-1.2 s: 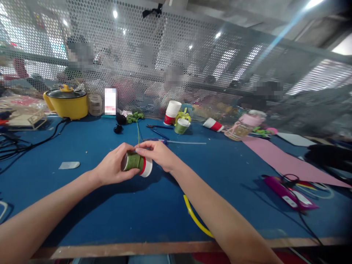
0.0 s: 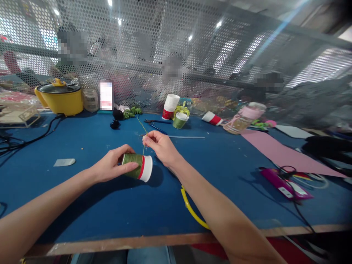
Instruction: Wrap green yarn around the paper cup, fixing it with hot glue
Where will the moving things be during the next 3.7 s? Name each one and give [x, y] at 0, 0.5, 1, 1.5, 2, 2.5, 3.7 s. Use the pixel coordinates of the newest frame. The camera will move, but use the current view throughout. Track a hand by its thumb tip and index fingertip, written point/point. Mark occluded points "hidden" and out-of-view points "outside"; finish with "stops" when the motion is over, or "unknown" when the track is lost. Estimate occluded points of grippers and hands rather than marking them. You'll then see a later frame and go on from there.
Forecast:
paper cup wrapped in green yarn: [137, 166] [138, 166] [139, 164] [139, 163] [140, 155] [137, 156] [141, 171]
green yarn strand: [144, 144] [144, 141] [143, 140] [142, 140] [143, 135] [140, 133] [133, 141]
left hand: [137, 163]/[135, 157] [137, 167]/[136, 157] [137, 169]/[138, 155] [137, 170]/[138, 154] [137, 167]/[136, 143] [136, 161]/[135, 148] [142, 169]/[137, 159]
right hand: [142, 137]/[145, 141] [140, 142]/[142, 145] [138, 145]/[142, 148] [139, 146]/[141, 149] [141, 141]/[143, 143] [140, 143]/[141, 146] [132, 149]/[132, 150]

